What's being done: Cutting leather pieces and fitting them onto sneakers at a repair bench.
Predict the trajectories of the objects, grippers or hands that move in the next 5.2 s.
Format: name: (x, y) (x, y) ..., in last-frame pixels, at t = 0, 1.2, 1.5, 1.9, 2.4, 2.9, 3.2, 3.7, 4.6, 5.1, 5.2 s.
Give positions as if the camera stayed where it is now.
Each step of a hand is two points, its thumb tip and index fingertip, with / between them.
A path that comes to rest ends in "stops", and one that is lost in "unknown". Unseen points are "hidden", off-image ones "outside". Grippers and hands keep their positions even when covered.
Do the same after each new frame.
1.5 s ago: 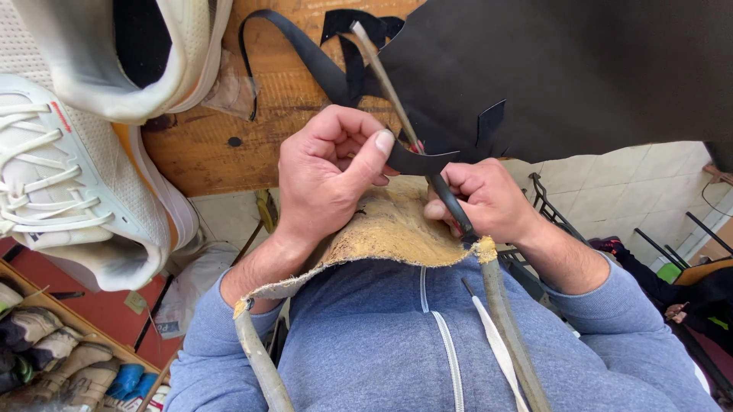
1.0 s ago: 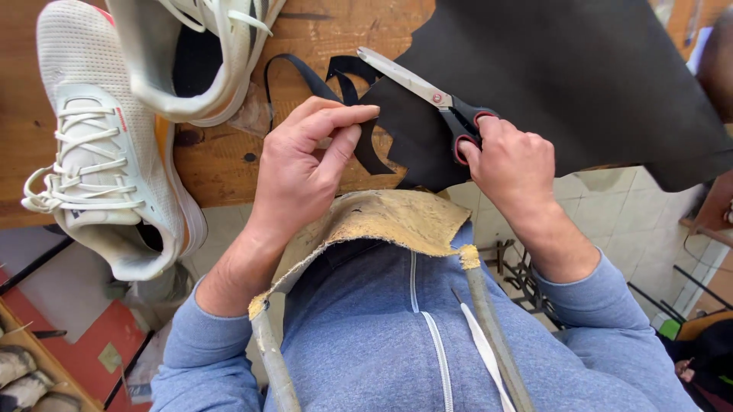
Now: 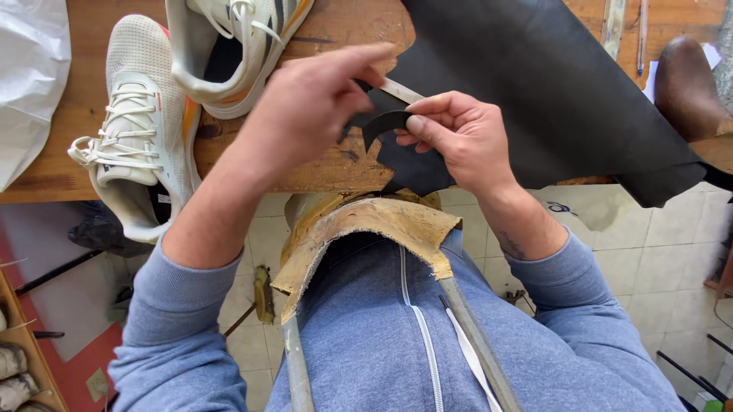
white sneaker with black stripes: (235, 48) (315, 122) (309, 124) (321, 133) stops
curved black leather patch: (384, 122) (394, 122) (288, 68) (279, 73) stops
left hand: (358, 96)/(392, 47) (387, 212)/(364, 191) (237, 81)/(243, 80) (263, 79)/(262, 85) (260, 84)/(260, 92) (262, 85)/(259, 93) (263, 86)/(260, 94) (258, 85)/(255, 88) (265, 92)/(243, 79) (265, 95)/(247, 87) (259, 95)/(246, 87)
right hand: (408, 122)/(409, 111) (419, 117)/(417, 107) (310, 63)/(307, 58) (293, 68)/(296, 63) (296, 69)/(296, 63) (296, 66)/(298, 61) (298, 70)/(302, 61) (310, 59)/(315, 49) (308, 79)/(302, 62) stops

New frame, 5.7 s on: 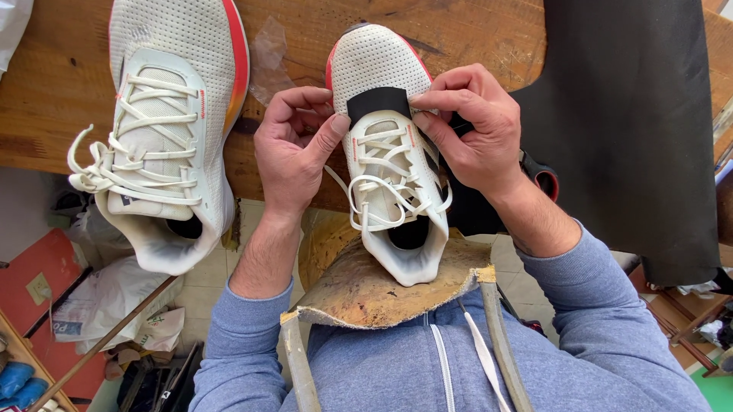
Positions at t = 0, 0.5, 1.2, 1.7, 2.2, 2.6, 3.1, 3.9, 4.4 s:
white sneaker with black stripes: (389, 154) (389, 154) (389, 154) (389, 154) (389, 154) (389, 154) (391, 151) (408, 104) (406, 84)
left hand: (345, 118)/(324, 98) (345, 118)/(325, 97) (346, 121)/(323, 98) (333, 114)/(323, 99) (302, 190)/(298, 179) (310, 177)/(302, 147) (348, 29)/(351, 38) (363, 221)/(352, 194) (349, 227)/(342, 202)
right hand: (413, 110)/(415, 100) (411, 111)/(416, 97) (409, 111)/(416, 96) (429, 106)/(435, 94) (510, 148)/(524, 126) (429, 296)/(459, 212) (461, 238)/(456, 225) unknown

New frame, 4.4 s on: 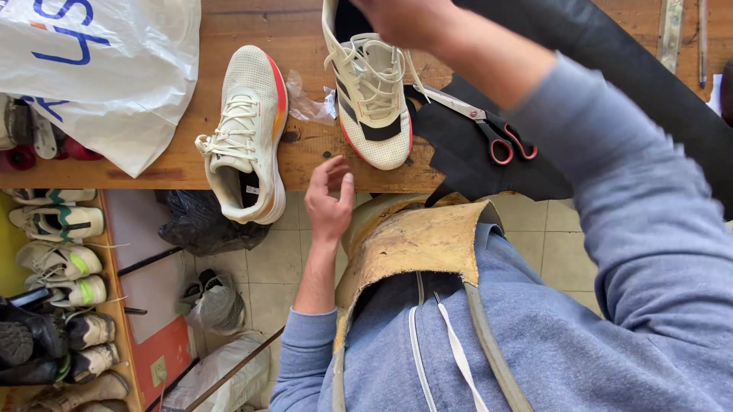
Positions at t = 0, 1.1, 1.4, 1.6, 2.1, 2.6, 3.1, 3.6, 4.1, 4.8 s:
scissors with red and black handles: (479, 116) (479, 116) (479, 116) (479, 116) (479, 116) (463, 117) (460, 168) (314, 141) (309, 113) (320, 138)
clear plastic scrap: (308, 101) (308, 101) (308, 101) (308, 101) (308, 101) (288, 116) (188, 152) (207, 114) (207, 114) hidden
left hand: (350, 175)/(343, 158) (366, 160)/(368, 134) (361, 159)/(362, 136) (347, 168)/(345, 149) (332, 153)/(325, 127) (280, 105)/(283, 89) (161, 120)/(151, 111) (181, 158)/(167, 143) (221, 150)/(200, 125) (338, 54)/(339, 33)

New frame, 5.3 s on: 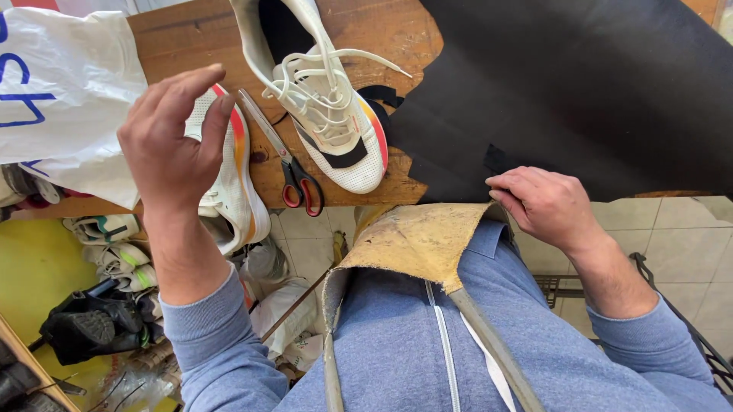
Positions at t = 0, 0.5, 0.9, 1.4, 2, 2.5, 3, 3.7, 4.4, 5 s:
white sneaker with black stripes: (315, 92) (315, 92) (315, 92) (316, 100) (280, 113) (308, 125) (290, 101) (290, 101) (273, 125) (271, 181)
white sneaker with red-orange sole: (229, 172) (229, 172) (229, 172) (229, 172) (229, 172) (229, 172) (229, 172) (229, 172) (179, 171) (73, 188)
small four-sided black leather scrap: (498, 158) (498, 158) (501, 173) (494, 168) (530, 165) (539, 194) (474, 204) (484, 139) stops
left hand: (230, 90)/(220, 72) (294, 180)/(290, 167) (402, 205)/(404, 196) (376, 165)/(371, 148) (314, 175)/(299, 164) (366, 187)/(341, 169) (473, 225)/(474, 204) (237, 270)/(234, 262) (160, 188)/(138, 168) (59, 196)/(30, 171)
right hand: (493, 190)/(491, 184) (493, 167)/(514, 147) (520, 156)/(529, 156) (491, 176)/(498, 155) (526, 164)/(529, 160) (546, 196)/(545, 190) (490, 210)/(486, 201) (475, 150)/(481, 128) (284, 176)/(316, 122) (329, 184)/(331, 150)

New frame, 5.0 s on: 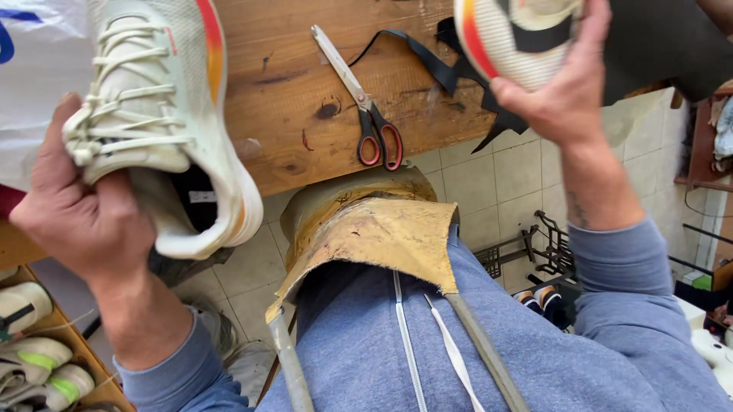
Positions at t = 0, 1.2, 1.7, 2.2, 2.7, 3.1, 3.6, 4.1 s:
white sneaker with black stripes: (521, 29) (309, 87) (317, 97) stops
white sneaker with red-orange sole: (160, 120) (197, 94) (198, 119) stops
curved black leather patch: (541, 38) (541, 38) (541, 38) (541, 38) (541, 38) (541, 38) (340, 159) (340, 159)
curved black leather patch: (455, 26) (455, 26) (450, 22) (381, 173) (356, 175) (345, 164) stops
left hand: (99, 156)/(63, 100) (175, 144)/(143, 104) (157, 198)/(81, 184) (349, 193)/(352, 178) (340, 185)/(340, 180) (332, 170)/(325, 168) stops
right hand: (497, 75)/outside (381, 149)/(384, 96) (462, 27)/(466, 15) (399, 165)/(404, 175) (375, 170)/(373, 161) (361, 157)/(367, 156) stops

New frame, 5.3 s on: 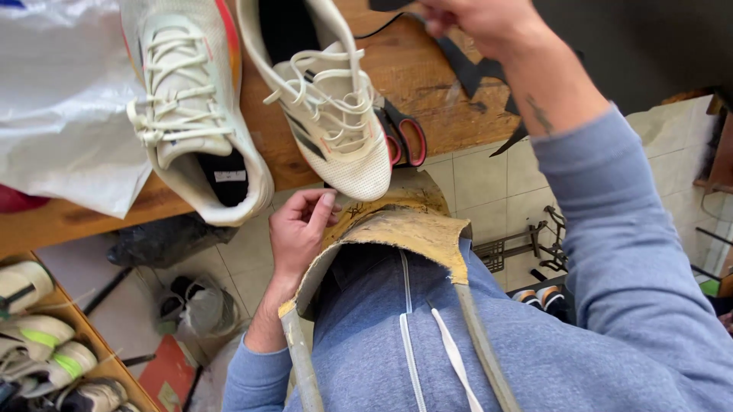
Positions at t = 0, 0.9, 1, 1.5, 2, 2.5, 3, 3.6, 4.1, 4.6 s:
curved black leather patch: (392, 3) outside outside outside outside outside hidden hidden hidden hidden
curved black leather patch: (392, 3) outside outside outside outside outside hidden hidden hidden hidden
small four-sided black leather scrap: (575, 61) (575, 61) (575, 61) (573, 64) (592, 58) (592, 87) (637, 192) (691, 204) outside hidden
tapered black leather offcut: (483, 36) (483, 36) (483, 36) (504, 28) (535, 52) (569, 78) (621, 201) (676, 206) (722, 108) hidden
left hand: (328, 196)/(332, 195) (457, 166)/(459, 152) (505, 144)/(512, 127) (509, 26)/(515, 13) (499, 25)/(490, 26) (582, 97)/(572, 95) (592, 203)/(587, 194) (690, 231)/(697, 202) (652, 190)/(627, 185) (600, 212)/(587, 206)

